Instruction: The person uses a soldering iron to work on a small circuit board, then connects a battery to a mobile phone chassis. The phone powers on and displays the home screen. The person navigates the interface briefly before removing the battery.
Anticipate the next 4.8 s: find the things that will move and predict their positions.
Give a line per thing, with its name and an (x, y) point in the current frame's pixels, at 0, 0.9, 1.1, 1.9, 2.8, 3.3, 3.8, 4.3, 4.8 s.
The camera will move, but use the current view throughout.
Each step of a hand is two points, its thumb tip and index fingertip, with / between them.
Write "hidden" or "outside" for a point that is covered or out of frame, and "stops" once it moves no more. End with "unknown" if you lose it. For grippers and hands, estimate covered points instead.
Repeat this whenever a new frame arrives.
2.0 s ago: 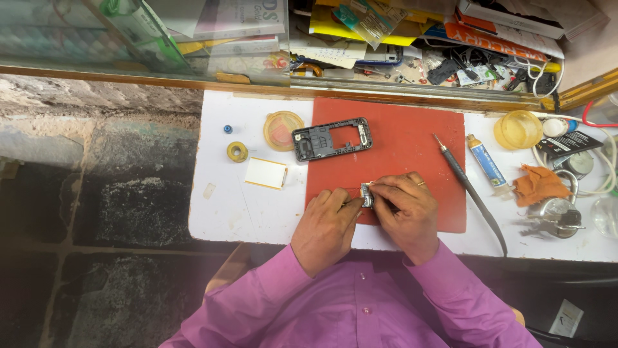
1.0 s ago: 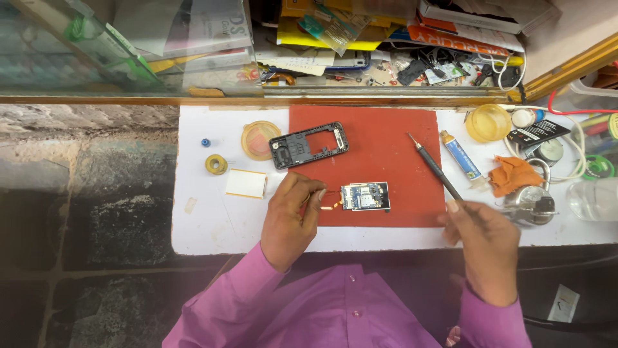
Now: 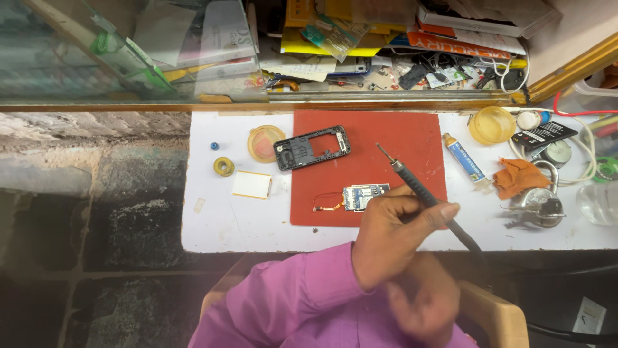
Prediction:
black soldering iron: (421, 191) (444, 207) (444, 208) (397, 186) (391, 188) (394, 184) (391, 182) (393, 179) (413, 181)
small oval black speaker with wires: hidden hidden hidden (335, 199) (336, 207) (334, 209) (328, 204) (327, 201) (320, 193)
left hand: (447, 214)/(446, 223) (342, 191)/(339, 188) (340, 190)/(338, 186) (350, 208)/(349, 173) (347, 215)/(352, 171) (349, 218)/(341, 201) (352, 208)/(342, 198) (351, 200)/(352, 199) (343, 190)/(341, 191)
right hand: (394, 280)/(411, 256) (463, 226)/(461, 215) (474, 237)/(449, 211) (365, 215)/(379, 207) (366, 214)/(380, 212) (366, 209)/(383, 204) (366, 206)/(381, 202) (364, 205)/(380, 199) (395, 200)/(403, 185)

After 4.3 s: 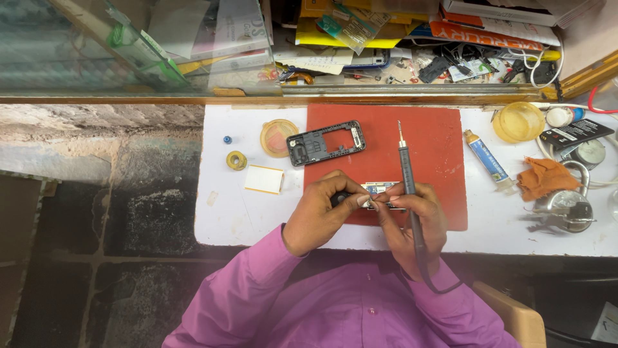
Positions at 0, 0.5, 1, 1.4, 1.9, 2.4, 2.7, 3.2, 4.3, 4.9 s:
black soldering iron: (408, 181) (431, 184) (440, 204) (444, 205) (525, 222) (534, 228) (520, 213) (497, 227) (490, 228) (489, 226)
small oval black speaker with wires: (340, 198) (333, 189) (340, 186) (350, 185) (417, 138) (408, 139) (403, 139) (394, 140) (385, 165) (385, 165)
left hand: (365, 198)/(366, 197) (356, 187)/(355, 187) (367, 181)/(364, 181) (381, 180)/(378, 179) (438, 141)/(428, 139) (439, 135)/(431, 136) (436, 135)/(429, 136) (419, 142)/(409, 141) (412, 167)/(405, 165) (411, 168)/(404, 166)
right hand: (378, 203)/(395, 198) (412, 200)/(421, 184) (455, 209)/(438, 195) (455, 206)/(438, 195) (544, 234)/(530, 218) (550, 241)/(538, 224) (521, 215)/(523, 203) (482, 215)/(489, 207) (476, 217)/(481, 207) (478, 218)/(483, 210)

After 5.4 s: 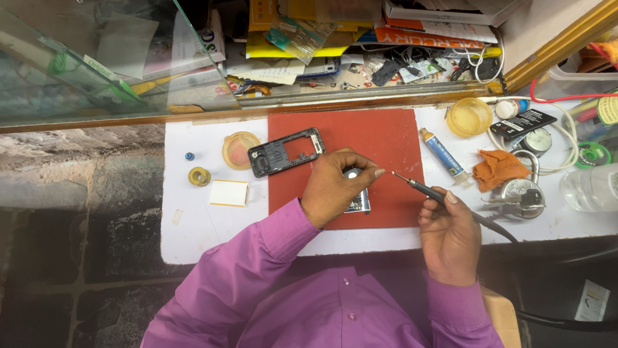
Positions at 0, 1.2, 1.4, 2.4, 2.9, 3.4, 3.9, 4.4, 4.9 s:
black soldering iron: (440, 198) (439, 198) (439, 198) (438, 197) (448, 197) (445, 195) (443, 195) (445, 196) (422, 203)
small oval black speaker with wires: (352, 174) (352, 174) (353, 174) (354, 175) (352, 174) (354, 175) (354, 177) (353, 176) (304, 179)
left hand: (379, 173)/(374, 173) (378, 172)/(373, 171) (379, 171)/(373, 171) (380, 172)/(374, 172) (378, 172)/(371, 171) (380, 175)/(373, 176) (380, 177)/(374, 177) (378, 176)/(371, 176) (330, 178)/(327, 177)
right hand: (453, 198)/(440, 192) (450, 198)/(437, 191) (450, 198)/(437, 192) (449, 198)/(436, 191) (458, 198)/(447, 189) (455, 196)/(441, 185) (454, 196)/(440, 186) (456, 197)/(443, 185) (408, 187)/(412, 174)

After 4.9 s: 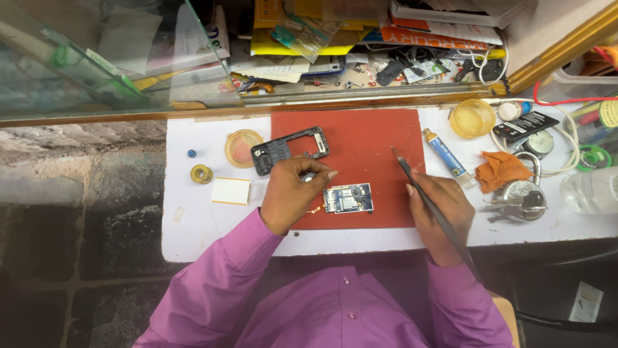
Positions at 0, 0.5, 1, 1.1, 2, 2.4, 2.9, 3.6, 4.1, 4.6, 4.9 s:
black soldering iron: (427, 201) (450, 213) (393, 216) (390, 216) (375, 221) (374, 221) (370, 221) (369, 221) stops
small oval black speaker with wires: (307, 176) (295, 192) (296, 196) stops
left hand: (334, 175)/(330, 174) (315, 189)/(312, 188) (314, 190)/(309, 192) stops
right hand: (412, 185)/(416, 172) (447, 216)/(444, 201) (372, 211)/(375, 200) (366, 210)/(370, 200) (352, 211)/(357, 201) (351, 211)/(356, 201) (349, 212)/(351, 201) unknown

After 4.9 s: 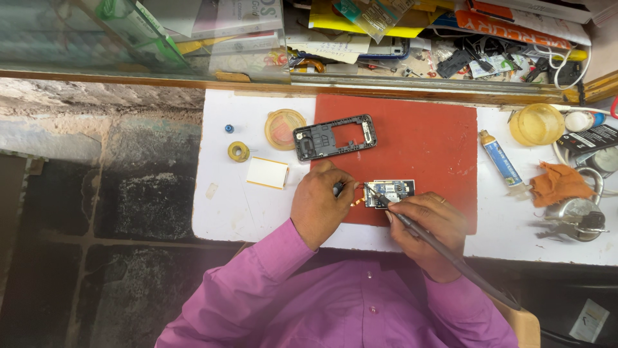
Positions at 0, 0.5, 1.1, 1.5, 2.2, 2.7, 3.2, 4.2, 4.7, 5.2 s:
black soldering iron: (413, 226) (447, 227) (458, 224) (446, 213) (428, 210) (421, 209) (422, 210) (420, 210) stops
right hand: (391, 212)/(394, 203) (417, 206)/(428, 200) (431, 207)/(440, 201) (419, 205)/(425, 194) (401, 205)/(405, 194) (395, 205)/(397, 193) stops

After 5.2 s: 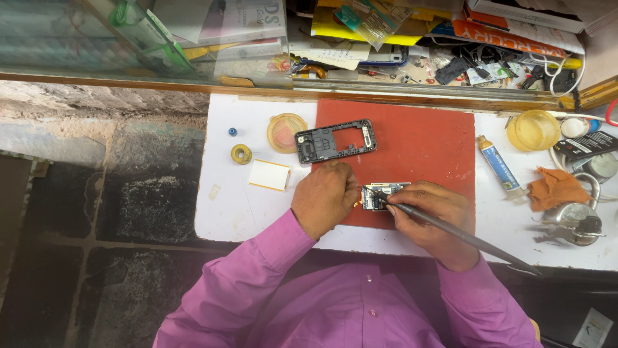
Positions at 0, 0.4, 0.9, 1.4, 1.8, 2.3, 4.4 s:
black soldering iron: (415, 213) (419, 212) (416, 212) (415, 213) (445, 211) (417, 204) hidden
small phone circuit board: (385, 196) (385, 196) (385, 196) (385, 196) (385, 196) (387, 197) (398, 203)
right hand: (390, 206)/(392, 196) (393, 205)/(394, 194) (391, 205)/(392, 196) (390, 206)/(391, 196) (417, 203)/(421, 192) (389, 209)/(401, 188) outside

